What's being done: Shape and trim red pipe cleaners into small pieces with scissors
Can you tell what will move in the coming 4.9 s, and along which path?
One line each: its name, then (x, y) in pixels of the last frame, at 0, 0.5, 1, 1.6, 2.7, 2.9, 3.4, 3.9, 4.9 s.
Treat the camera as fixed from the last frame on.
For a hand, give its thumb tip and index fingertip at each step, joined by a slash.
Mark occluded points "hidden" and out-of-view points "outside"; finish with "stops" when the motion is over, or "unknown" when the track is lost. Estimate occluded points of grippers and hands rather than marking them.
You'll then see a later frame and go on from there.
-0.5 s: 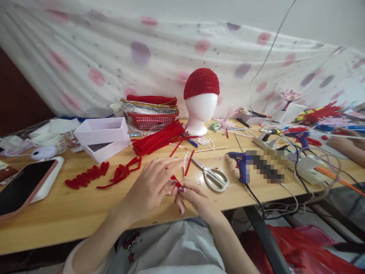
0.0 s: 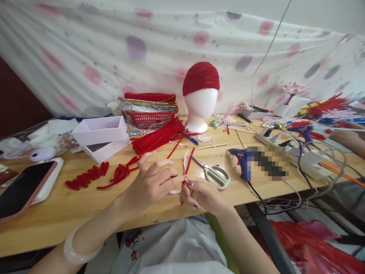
red pipe cleaner piece: (184, 183) (184, 190) (184, 197) (190, 188) hidden hidden hidden hidden (188, 173)
left hand: (174, 183)/(186, 182) (172, 187)/(178, 190) (177, 196)/(178, 207) (186, 189)/(192, 193) unknown
right hand: (186, 183)/(187, 195) (184, 188)/(187, 200) (187, 200)/(190, 209) (194, 190)/(195, 201) (191, 189)/(193, 198) (192, 188)/(193, 196) (190, 179)/(190, 187) (187, 177)/(186, 181) (190, 174)/(190, 189)

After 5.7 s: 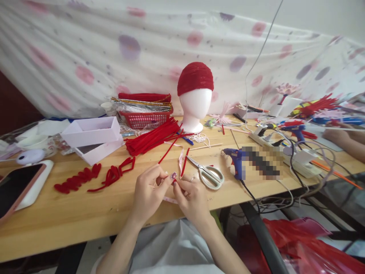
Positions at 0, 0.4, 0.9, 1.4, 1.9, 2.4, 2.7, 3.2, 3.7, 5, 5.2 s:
red pipe cleaner piece: (175, 181) (175, 186) (172, 189) (171, 183) (167, 183) (169, 182) (176, 177) (169, 186) (168, 187) (172, 193) (182, 184)
left hand: (171, 173)/(164, 188) (174, 186)/(170, 199) (171, 179)/(166, 185) (170, 183)/(165, 180) (165, 178)/(158, 179) (166, 180)/(169, 175) (174, 176)/(178, 175) (163, 172)/(163, 187) (165, 172)/(167, 182) (158, 171)/(160, 174) (145, 165)/(147, 167)
right hand: (174, 183)/(180, 200) (174, 185)/(181, 203) (172, 189)/(177, 208) (173, 188)/(177, 205) (173, 190)/(176, 206) (173, 189)/(177, 204) (178, 183)/(181, 198) (170, 193)/(176, 211) (168, 196)/(172, 207) (178, 201)/(181, 212) (183, 193)/(190, 205)

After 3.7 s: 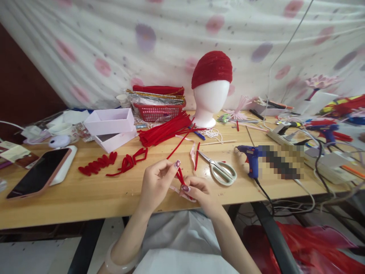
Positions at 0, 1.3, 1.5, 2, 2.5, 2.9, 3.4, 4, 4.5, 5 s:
red pipe cleaner piece: (181, 178) (185, 184) (194, 177) (191, 183) (188, 180) (186, 185) (189, 182) (185, 187) (187, 179) (185, 180)
left hand: (179, 163)/(180, 173) (173, 161)/(174, 165) (161, 155)/(162, 157) (186, 167)/(185, 174) (181, 166)/(186, 168) (179, 169)/(181, 173) (180, 169)/(178, 169) (183, 173)/(181, 177) (188, 176)/(188, 174) (158, 160)/(163, 162)
right hand: (181, 186)/(184, 198) (190, 192)/(193, 203) (195, 185)/(202, 197) (193, 189)/(199, 199) (190, 189)/(199, 200) (189, 193)/(194, 206) (190, 190)/(196, 204) (187, 194)/(192, 208) (190, 189)/(197, 203) (189, 190)/(197, 203)

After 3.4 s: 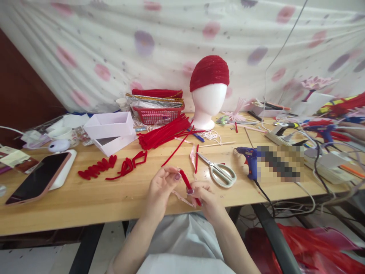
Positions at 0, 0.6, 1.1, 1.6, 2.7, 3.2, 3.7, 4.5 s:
red pipe cleaner piece: (188, 184) (182, 191) (184, 181) (182, 183) (157, 192) (166, 193) (129, 177) (127, 174)
left hand: (179, 172)/(177, 171) (182, 176)/(180, 180) (187, 178)/(187, 176) (157, 163)/(162, 165) (166, 189)/(168, 190) (170, 194)/(173, 197) (141, 181)/(139, 180) (140, 174)/(144, 173)
right hand: (190, 193)/(195, 206) (186, 197)/(191, 211) (189, 192)/(196, 206) (188, 193)/(196, 206) (174, 190)/(180, 203) (174, 186)/(184, 207) (182, 177)/(190, 200) (201, 164)/(200, 169)

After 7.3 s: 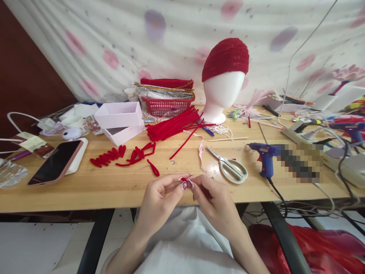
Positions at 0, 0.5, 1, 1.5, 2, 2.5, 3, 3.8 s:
red pipe cleaner piece: (185, 180) (185, 182) (203, 204) (186, 187) (198, 204) (192, 202) (186, 192) (188, 191)
pale pink measuring tape: (189, 181) (188, 181) (185, 180) (178, 174) (183, 187) (181, 187) (185, 191) (185, 189)
left hand: (186, 183)/(190, 176) (183, 182)/(189, 177) (175, 177)/(179, 174) (172, 174)/(175, 171) (174, 176)/(177, 173) (175, 177)/(178, 175) stops
right hand: (191, 183)/(190, 193) (190, 184)/(189, 195) (202, 169)/(181, 180) (188, 184)/(180, 195) (188, 190)/(179, 196) (183, 198)/(182, 203) (188, 192)/(183, 209) (190, 191)/(186, 206)

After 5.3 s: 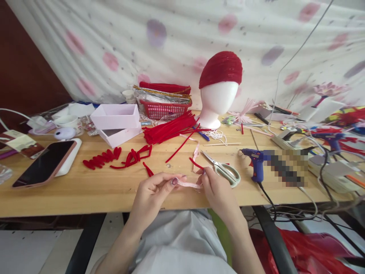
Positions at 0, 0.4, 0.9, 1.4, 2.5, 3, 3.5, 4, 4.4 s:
red pipe cleaner piece: (199, 167) (193, 174) (190, 179) (185, 172) (176, 178) (177, 176) (175, 173) (175, 179) (178, 178)
pale pink measuring tape: (193, 186) (207, 189) stops
left hand: (178, 175)/(181, 174) (188, 167)/(190, 170) (195, 174)/(190, 177) (186, 172)/(183, 175) (174, 164)/(175, 171) (178, 173)/(174, 174) (183, 175)/(183, 177) (170, 170)/(168, 171) (175, 171)/(171, 174)
right hand: (203, 174)/(198, 178) (202, 176)/(195, 176) (196, 177)/(187, 176) (185, 183)/(179, 187) (179, 185)/(175, 200) (185, 180)/(179, 193) (186, 179)/(183, 196) (183, 183)/(183, 202) (185, 182)/(182, 198)

